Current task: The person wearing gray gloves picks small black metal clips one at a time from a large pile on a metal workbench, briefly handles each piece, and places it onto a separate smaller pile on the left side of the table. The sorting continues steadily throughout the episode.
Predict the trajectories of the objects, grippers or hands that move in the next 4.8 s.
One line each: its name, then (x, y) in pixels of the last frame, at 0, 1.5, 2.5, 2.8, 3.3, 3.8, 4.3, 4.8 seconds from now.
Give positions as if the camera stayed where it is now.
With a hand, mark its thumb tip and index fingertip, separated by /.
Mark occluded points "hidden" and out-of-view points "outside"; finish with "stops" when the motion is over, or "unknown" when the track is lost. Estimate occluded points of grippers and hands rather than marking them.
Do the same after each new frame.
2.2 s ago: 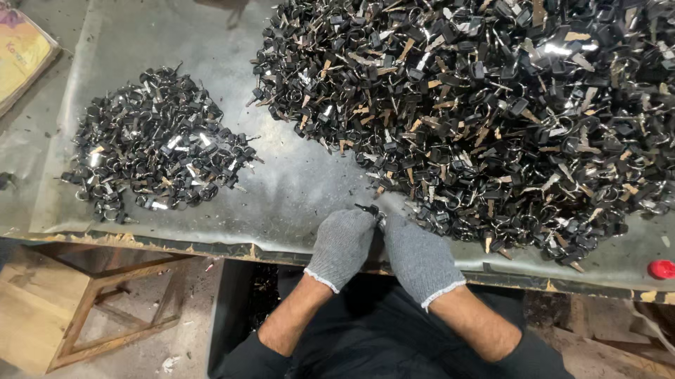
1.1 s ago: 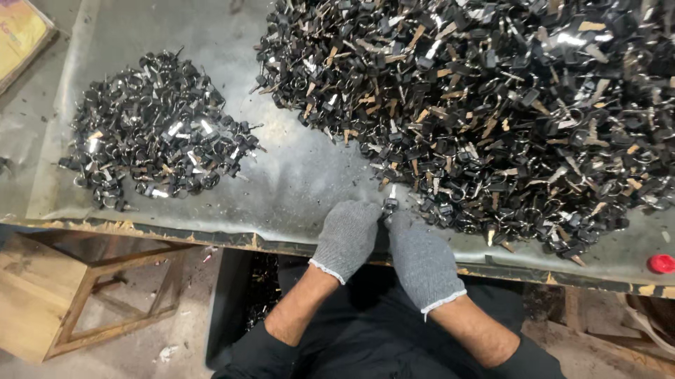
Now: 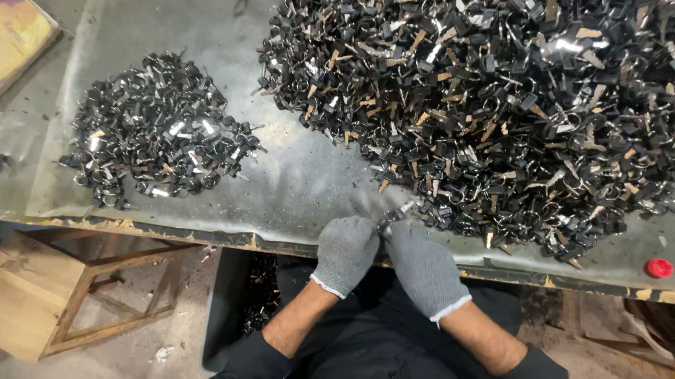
black-headed keys on a ring: (391, 217) (377, 205) (381, 206) (382, 208) stops
small metal blade tool: (387, 231) (387, 220) (387, 222) (388, 223) (390, 211) hidden hidden hidden
left hand: (374, 233)/(370, 233) (369, 224)/(366, 207) (371, 224)/(368, 221) (374, 222)/(369, 206) (369, 221)/(369, 219) (373, 224)/(373, 215) (377, 223)/(374, 216) (373, 224)/(368, 218)
right hand: (395, 238)/(405, 232) (384, 235)/(392, 198) (399, 231)/(401, 218) (392, 240)/(396, 202) (401, 232)/(402, 224) (397, 233)/(404, 225) (401, 226)/(400, 195) (403, 237)/(401, 224)

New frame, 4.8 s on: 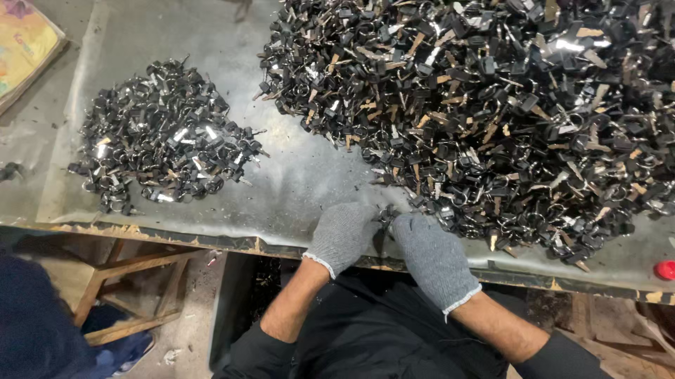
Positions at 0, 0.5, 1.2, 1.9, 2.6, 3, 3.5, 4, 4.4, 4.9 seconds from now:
black-headed keys on a ring: (386, 215) (383, 219) (387, 209) (385, 207) (390, 219) (387, 226) (264, 190) (234, 189) stops
left hand: (376, 227)/(371, 221) (369, 229)/(370, 223) (373, 229)/(374, 223) (368, 230)/(376, 212) (373, 240)/(369, 237) (377, 237)/(370, 240) (373, 203)/(373, 192) (388, 227)/(393, 214) (376, 226)/(380, 218) (379, 229)/(379, 220)
right hand: (406, 239)/(404, 226) (400, 237)/(405, 228) (393, 238)/(404, 223) (388, 239)/(396, 230) (396, 244)/(404, 239) (392, 242)/(402, 234) (393, 245)/(400, 239) (404, 248)/(415, 240) (391, 234)/(400, 200) (404, 232)/(407, 193)

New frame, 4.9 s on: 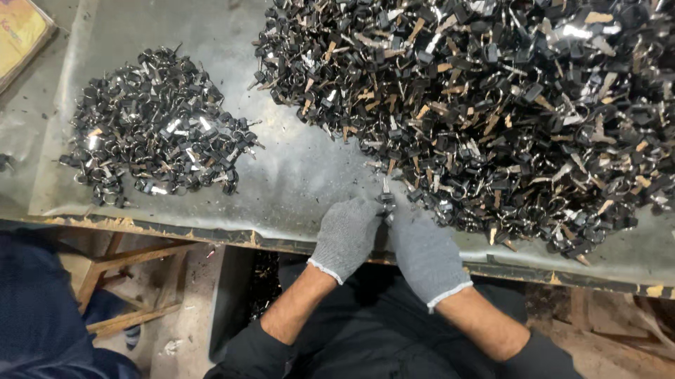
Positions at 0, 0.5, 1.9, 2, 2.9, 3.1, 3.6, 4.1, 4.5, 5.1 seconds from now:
black-headed keys on a ring: (386, 201) (387, 205) (382, 205) (383, 204) (380, 209) (385, 211) (385, 200) (390, 207) (395, 216) (387, 212)
small metal blade tool: (389, 218) (390, 217) (399, 204) (399, 205) (395, 217) (394, 219) (391, 211) (393, 216) (403, 224) (394, 220)
left hand: (377, 223)/(378, 214) (376, 219)/(376, 218) (375, 223)/(373, 197) (372, 223)/(373, 190) (372, 228)/(366, 230) (375, 226)/(371, 227) (374, 220)/(367, 222) (374, 219)/(374, 218) (376, 227)/(368, 224) (375, 231)/(368, 234)
right hand: (402, 226)/(405, 187) (400, 227)/(405, 215) (397, 223)/(407, 213) (399, 229)/(409, 221) (395, 232)/(402, 219) (391, 232)/(407, 220) (393, 224)/(396, 183) (394, 226)/(411, 214) (407, 242)/(416, 216) (392, 229)/(408, 216)

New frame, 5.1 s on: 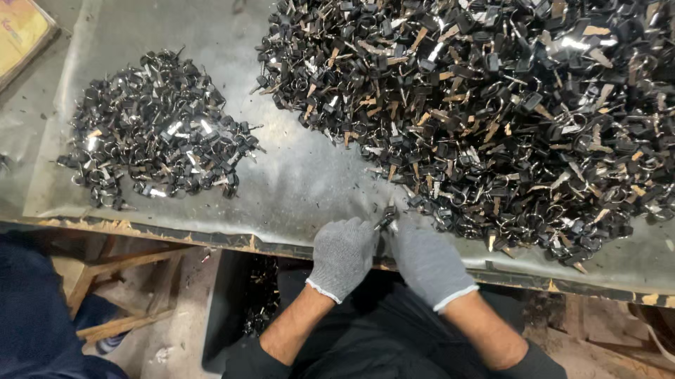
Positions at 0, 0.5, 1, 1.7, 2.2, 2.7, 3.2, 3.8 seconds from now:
black-headed keys on a ring: (386, 217) (389, 218) (372, 206) (379, 211) (377, 211) (378, 212) (379, 220) (378, 213)
small metal blade tool: (393, 225) (383, 243) (385, 223) (386, 220) (387, 220) (393, 209) (381, 233) (385, 220)
left hand: (374, 236)/(367, 239) (387, 213)/(401, 190) (369, 224)/(366, 216) (368, 228)/(366, 220) (369, 225)/(367, 209) (366, 229)/(362, 214) (366, 235)/(362, 239) (368, 230)/(360, 232)
right hand: (391, 234)/(407, 221) (382, 257)/(385, 252) (382, 241)/(389, 220) (385, 241)/(394, 231) (386, 235)/(388, 227) (390, 222)/(400, 214) (385, 246)/(392, 236) (387, 237)/(397, 224)

